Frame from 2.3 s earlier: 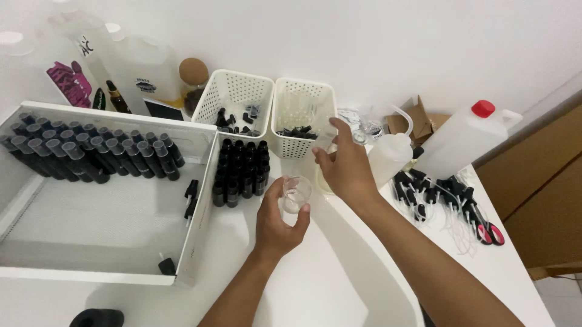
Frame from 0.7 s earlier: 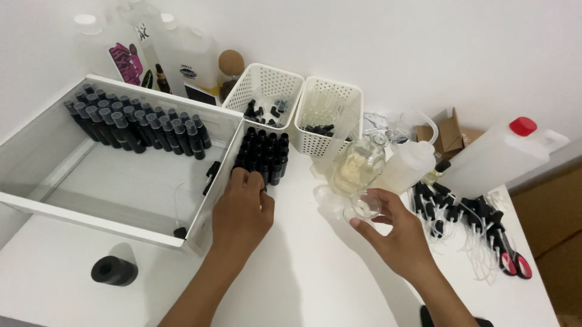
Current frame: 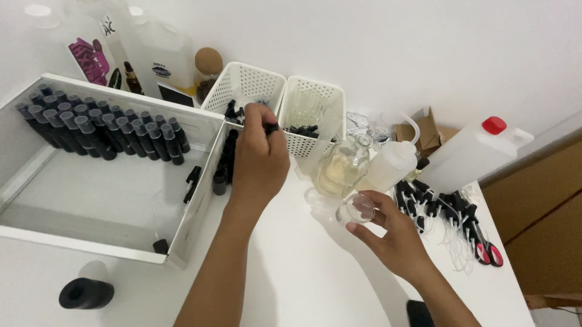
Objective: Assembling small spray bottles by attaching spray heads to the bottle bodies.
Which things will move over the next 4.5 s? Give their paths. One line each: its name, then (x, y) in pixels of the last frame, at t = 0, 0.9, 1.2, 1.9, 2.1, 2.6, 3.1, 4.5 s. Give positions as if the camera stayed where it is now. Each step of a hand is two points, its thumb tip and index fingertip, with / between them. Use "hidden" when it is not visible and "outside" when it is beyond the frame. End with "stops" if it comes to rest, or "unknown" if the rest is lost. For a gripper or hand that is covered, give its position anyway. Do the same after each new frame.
small clear glass beaker: (356, 211) (348, 216) (368, 193) (365, 121) (358, 121) (345, 120) (339, 115) (334, 111)
small black spray bottle: (266, 130) (275, 129) (294, 135) (318, 144) (318, 143) (317, 142) (313, 141) (310, 139)
left hand: (269, 136)/(272, 128) (282, 137)/(285, 112) (299, 142)/(295, 120) (323, 150)/(324, 129) (322, 150)/(323, 129) (320, 150)/(322, 128) (318, 147)/(318, 126) (314, 145)/(317, 126)
right hand: (350, 227)/(360, 199) (344, 230)/(350, 198) (362, 205)/(371, 170) (366, 134)/(372, 103) (363, 135)/(362, 103) (355, 134)/(350, 102) (352, 132)/(342, 99) (349, 129)/(335, 96)

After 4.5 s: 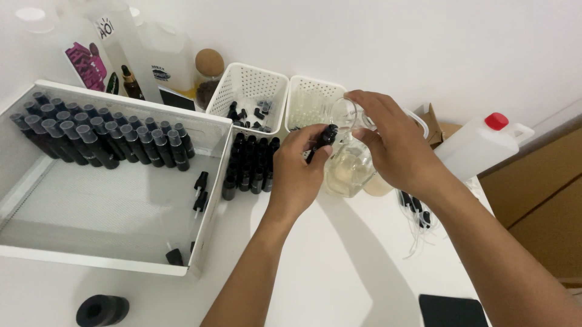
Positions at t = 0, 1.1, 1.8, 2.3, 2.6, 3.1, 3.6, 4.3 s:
small clear glass beaker: (346, 114) (341, 115) (339, 113) (336, 113) (333, 115) (360, 112) (392, 237) (399, 244)
small black spray bottle: (322, 142) (318, 141) (318, 141) (316, 141) (315, 141) (320, 137) (311, 132) (288, 126)
left hand: (326, 149)/(328, 129) (323, 148)/(325, 127) (322, 147)/(324, 126) (320, 147)/(323, 126) (318, 147)/(322, 126) (320, 147)/(323, 125) (315, 134)/(305, 115) (290, 130)/(279, 109)
right hand: (362, 131)/(348, 98) (359, 128)/(341, 97) (360, 127)/(339, 95) (363, 127)/(334, 95) (359, 127)/(330, 98) (406, 109)/(346, 88) (379, 248)/(395, 233) (458, 227)/(458, 220)

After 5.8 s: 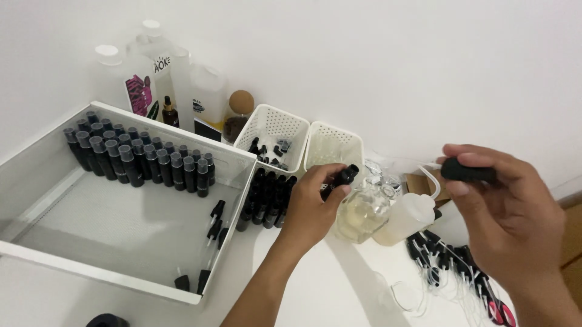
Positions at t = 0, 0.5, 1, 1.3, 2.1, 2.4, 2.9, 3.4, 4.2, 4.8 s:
small black spray bottle: (338, 182) (337, 180) (338, 181) (344, 188) (339, 181) (336, 182) (330, 186) (330, 179) (336, 190) (328, 195)
black spray head with dip tube: (467, 171) (441, 181) (442, 179) (427, 177) (362, 167) (358, 164) (355, 174) (352, 163) (348, 165) (342, 166)
left hand: (345, 187)/(345, 168) (343, 187)/(343, 167) (343, 188)/(343, 169) (349, 196)/(354, 177) (346, 183)/(345, 168) (345, 183)/(343, 169) (354, 184)/(346, 169) (348, 176)/(338, 158) (331, 170)/(345, 180) (326, 172)/(337, 189)
right hand: (457, 184)/(469, 160) (440, 191)/(431, 172) (447, 188)/(432, 167) (431, 190)/(414, 166) (361, 177)/(357, 161) (347, 167)/(358, 172) (341, 156)/(354, 191) (344, 161)/(359, 174) (339, 176)/(330, 164) (338, 174)/(320, 174)

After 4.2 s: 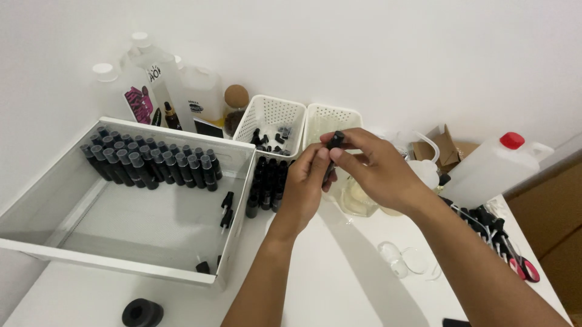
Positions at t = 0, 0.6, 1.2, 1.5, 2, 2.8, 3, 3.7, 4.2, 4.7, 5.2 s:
small black spray bottle: (329, 166) (322, 172) (334, 178) (336, 154) (355, 158) (396, 151) (392, 150) (384, 157) (386, 174) (403, 171) (334, 174)
black spray head with dip tube: (336, 141) (330, 143) (339, 145) (342, 139) (336, 133) (367, 123) (364, 123) (354, 125) (347, 135) (364, 136) (298, 139)
small clear plastic cap: hidden hidden hidden hidden hidden hidden hidden (294, 100) (339, 112) (375, 130) (300, 135)
left hand: (323, 148)/(338, 156) (318, 151)/(333, 166) (324, 160)/(343, 177) (336, 164)/(341, 158) (348, 160)/(341, 140) (259, 123)/(260, 116) (255, 124)/(255, 115) (288, 106)/(287, 101) (336, 105)/(341, 101) (379, 106)/(389, 109) (300, 121)/(319, 121)
right hand: (327, 152)/(320, 143) (327, 151)/(311, 153) (334, 151)/(319, 158) (331, 148)/(322, 146) (362, 162)/(347, 138) (386, 161)/(367, 150) (382, 162)/(364, 150) (372, 164)/(354, 152) (366, 173)/(347, 157) (366, 171)/(383, 166) (402, 177)/(407, 169)

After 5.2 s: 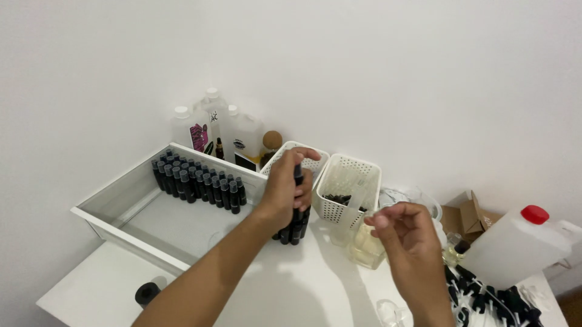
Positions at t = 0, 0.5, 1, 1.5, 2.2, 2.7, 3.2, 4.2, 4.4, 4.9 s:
small black spray bottle: (298, 193) (186, 186) (193, 202) (195, 194) stops
small clear plastic cap: (297, 169) (179, 166) hidden hidden (190, 181) stops
small black spray bottle: hidden hidden hidden hidden hidden (173, 169) (335, 205) (321, 190) (310, 189) (164, 184)
left hand: (300, 159)/(317, 161) (186, 168)/(189, 171) (192, 195)/(193, 187) (194, 190)/(193, 180) (172, 183)/(182, 179) (177, 160)/(173, 144) (317, 159)/(343, 177) (326, 156)/(332, 174) (313, 156)/(322, 175) (172, 175)/(165, 177)
right hand: (381, 218)/(389, 213) (394, 221)/(396, 217) (384, 224)/(385, 221) (385, 225)/(387, 220) (390, 226)/(389, 220) (382, 227)/(383, 221) (340, 227)/(331, 212) (429, 216)/(397, 207) (428, 217)/(396, 208) (416, 213)/(391, 207)

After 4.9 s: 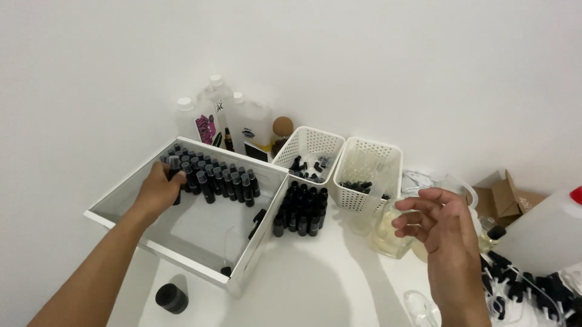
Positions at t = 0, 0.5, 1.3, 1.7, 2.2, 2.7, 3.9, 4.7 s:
clear graduated cylinder: (374, 200) (374, 200) (374, 200) (374, 200) (374, 200) (374, 200) (372, 222) (378, 231)
small black spray bottle: (175, 181) (195, 185) (196, 186) (196, 185) hidden hidden hidden hidden
left hand: (181, 172)/(175, 173) (193, 186)/(192, 181) (188, 181)/(192, 172) (191, 179)/(190, 164) (196, 180)/(203, 173) (238, 178)/(237, 166) (359, 245)/(355, 238) (361, 257)/(355, 245)
right hand: (453, 205)/(421, 197) (427, 204)/(405, 199) (439, 207)/(416, 199) (446, 206)/(420, 200) (452, 211)/(424, 202) (472, 206)/(444, 199) (383, 242)/(425, 221) (376, 246)/(423, 218)

